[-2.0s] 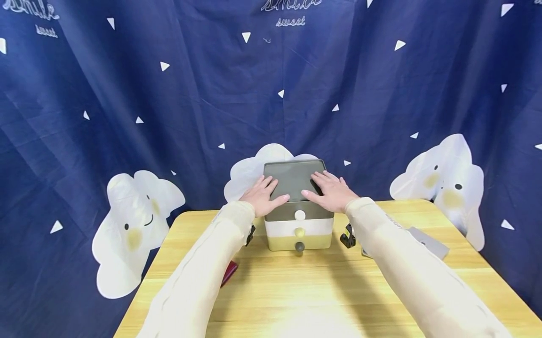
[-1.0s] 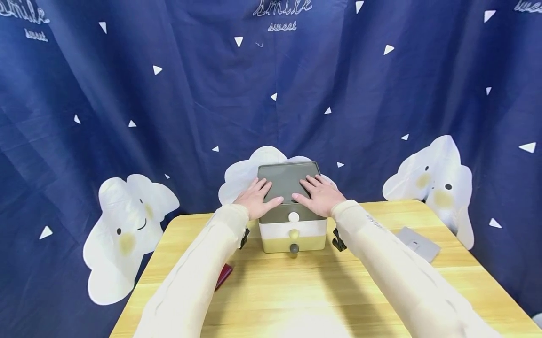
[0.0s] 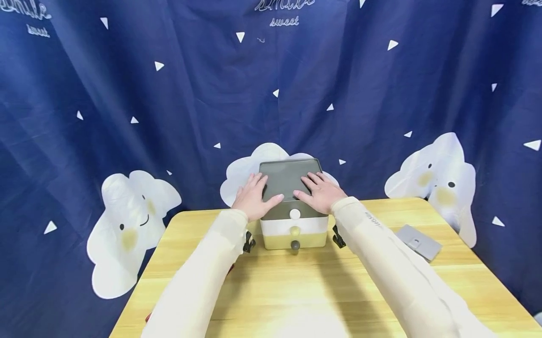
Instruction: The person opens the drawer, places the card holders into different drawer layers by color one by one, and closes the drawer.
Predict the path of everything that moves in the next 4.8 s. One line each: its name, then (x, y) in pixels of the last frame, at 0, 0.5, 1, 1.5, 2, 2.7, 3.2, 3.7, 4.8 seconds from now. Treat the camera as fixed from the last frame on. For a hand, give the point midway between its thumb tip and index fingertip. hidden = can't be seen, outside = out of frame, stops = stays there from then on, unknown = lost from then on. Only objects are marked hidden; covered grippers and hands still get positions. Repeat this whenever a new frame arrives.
left hand: (273, 185) (269, 207) (284, 232) (293, 240) (297, 240) (299, 235) (298, 232) (300, 232) (302, 246)

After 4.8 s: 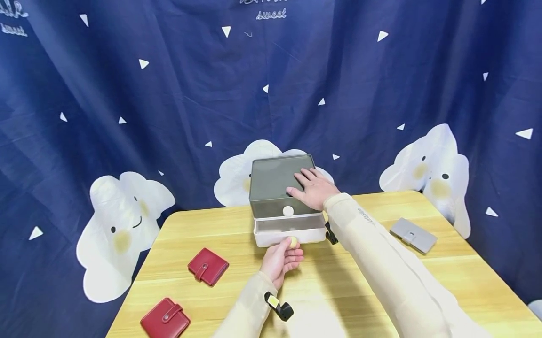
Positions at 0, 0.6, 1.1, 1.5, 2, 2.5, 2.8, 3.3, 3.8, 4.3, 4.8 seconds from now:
white drawer with yellow knob: (290, 231) (291, 236) (292, 240) (295, 244) (297, 246) stops
left hand: (295, 243) (297, 256) (299, 264) (302, 273) (306, 280) (307, 284) (302, 284) (302, 285) (296, 285) (272, 286) (236, 264)

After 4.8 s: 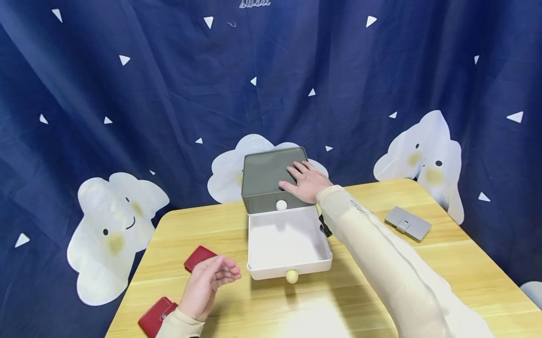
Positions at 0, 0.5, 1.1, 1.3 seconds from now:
left hand: (227, 262) (191, 253) (136, 274) (130, 278)

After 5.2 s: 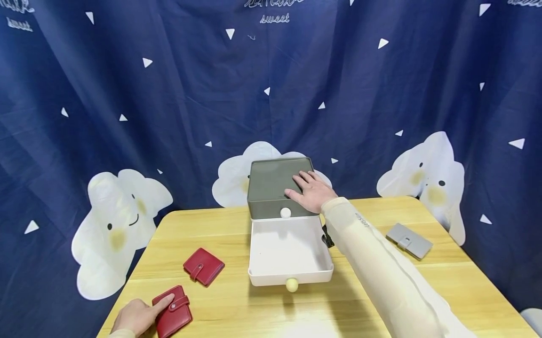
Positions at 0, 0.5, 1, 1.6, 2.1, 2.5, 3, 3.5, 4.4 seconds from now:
red card holder with snap strap: (172, 312) (173, 311) (173, 311) (173, 311) (173, 311) (176, 311) (183, 311) (190, 308) (202, 292)
left hand: (160, 311) (162, 311) (162, 311) (162, 312) (161, 311) (165, 306) (173, 300) (180, 295) (191, 278)

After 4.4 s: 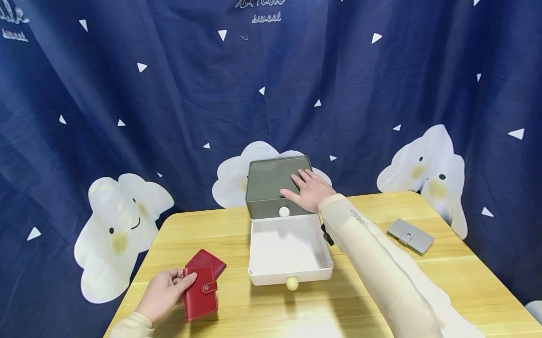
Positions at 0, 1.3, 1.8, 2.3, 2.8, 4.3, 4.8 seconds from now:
red card holder with snap strap: (201, 293) (226, 265) (243, 258) (262, 250) (276, 244) (285, 247) (285, 246)
left hand: (191, 279) (217, 253) (235, 246) (254, 238) (269, 234) (278, 237) (280, 240)

